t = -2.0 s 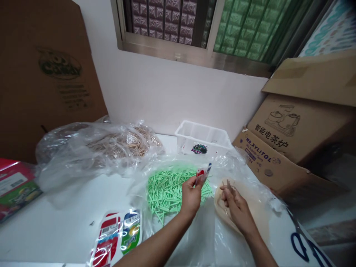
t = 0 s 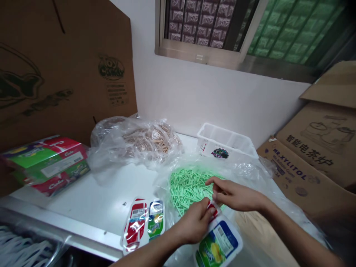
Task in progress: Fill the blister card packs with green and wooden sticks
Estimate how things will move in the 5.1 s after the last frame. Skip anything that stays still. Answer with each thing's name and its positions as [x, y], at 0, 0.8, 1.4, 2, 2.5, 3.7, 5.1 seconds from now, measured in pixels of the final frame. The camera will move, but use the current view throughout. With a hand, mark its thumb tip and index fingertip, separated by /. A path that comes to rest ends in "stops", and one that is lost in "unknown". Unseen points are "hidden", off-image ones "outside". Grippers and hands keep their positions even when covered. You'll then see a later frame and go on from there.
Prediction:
red and green bottle-print pack: [216, 239] [200, 242] [200, 250] [204, 254] [207, 255] [208, 238] [101, 205]
small bunch of wooden sticks: [213, 200] [199, 202] [198, 212] [199, 212] [200, 213] [201, 214] hidden
left hand: [217, 209]/[216, 216] [201, 210]/[204, 216] [203, 216]/[207, 217] [204, 219]/[208, 222] [205, 220]/[210, 226] [205, 228]/[207, 225] [142, 213]/[135, 207]
right hand: [213, 196]/[204, 188] [206, 203]/[204, 209] [205, 207]/[199, 206] [205, 209]/[201, 209] [206, 211]/[203, 210] [207, 210]/[203, 208] [245, 209]/[245, 205]

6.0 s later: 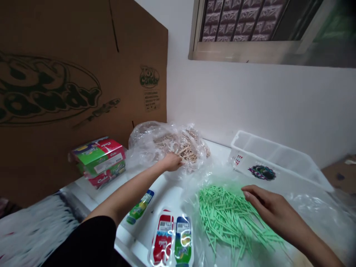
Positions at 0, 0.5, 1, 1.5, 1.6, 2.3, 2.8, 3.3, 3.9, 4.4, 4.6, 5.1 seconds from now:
clear plastic bag of wooden sticks: [172, 148] [172, 145] [166, 149] [165, 149] [167, 149] [167, 152] [166, 153] [169, 150] [171, 146] stops
handful of wooden sticks: hidden hidden hidden hidden hidden [180, 145] [179, 137] [229, 160] outside outside outside hidden
left hand: [183, 164]/[178, 165] [163, 158]/[165, 159] [157, 178]/[164, 179] [177, 182]/[180, 163] [173, 179]/[178, 171] [170, 177]/[175, 175] [171, 173]/[176, 172] [174, 174]/[179, 170] [269, 232]/[273, 226] outside outside [183, 173]/[178, 166]
right hand: [245, 196]/[239, 193] [190, 157]/[189, 161] [187, 160]/[187, 158] [193, 162]/[185, 153] [193, 162]/[184, 154] [184, 152]/[183, 149] [177, 142]/[176, 139] unknown

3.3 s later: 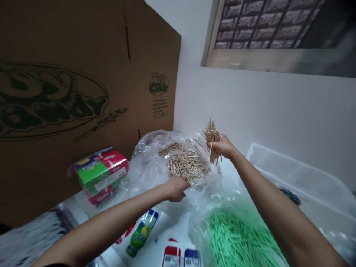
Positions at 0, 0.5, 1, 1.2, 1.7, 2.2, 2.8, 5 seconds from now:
handful of wooden sticks: [252, 186] outside outside outside stops
left hand: [185, 196]/[189, 190] outside outside outside [195, 196]/[188, 185] [187, 191]/[184, 188] [188, 196]/[184, 192] [187, 203]/[186, 196]

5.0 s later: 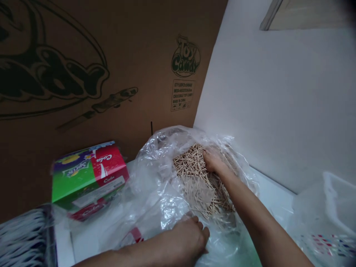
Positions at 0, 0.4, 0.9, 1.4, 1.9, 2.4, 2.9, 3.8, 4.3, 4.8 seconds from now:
clear plastic bag of wooden sticks: [194, 185] [193, 184] [194, 184] [194, 183] [193, 185] [200, 179] stops
handful of wooden sticks: hidden [198, 157] [199, 156] [203, 159] [215, 145] outside hidden hidden hidden hidden
left hand: [206, 257]/[204, 241] [205, 256]/[203, 242] [204, 258]/[201, 243] [205, 263]/[202, 249] [200, 259]/[198, 246] [210, 263]/[211, 243] outside unknown

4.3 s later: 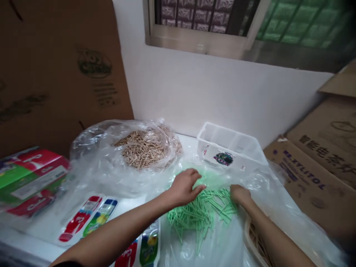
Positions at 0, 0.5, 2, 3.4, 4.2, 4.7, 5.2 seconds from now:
red and green bottle-print pack: [139, 248] [139, 248] [139, 248] [139, 248] [134, 249] [173, 256] [171, 264]
left hand: [203, 187]/[202, 178] [188, 151]/[188, 151] [189, 163]/[186, 169] [138, 227]/[131, 218] [109, 264]/[112, 257] outside/[176, 257] outside/[180, 253]
right hand: [227, 192]/[229, 188] [214, 183]/[212, 188] [182, 151]/[184, 149] [174, 244]/[174, 252] [147, 266]/[159, 237] outside [203, 238]/[205, 243]

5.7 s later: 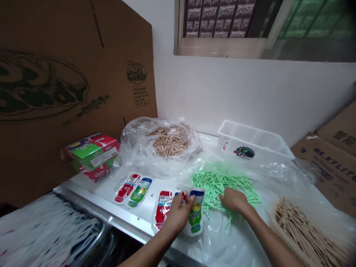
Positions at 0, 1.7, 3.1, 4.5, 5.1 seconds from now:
red and green bottle-print pack: [190, 211] hidden [214, 176] [219, 202] [223, 210]
small bunch of green sticks: hidden [237, 184] [238, 189] [230, 194] hidden

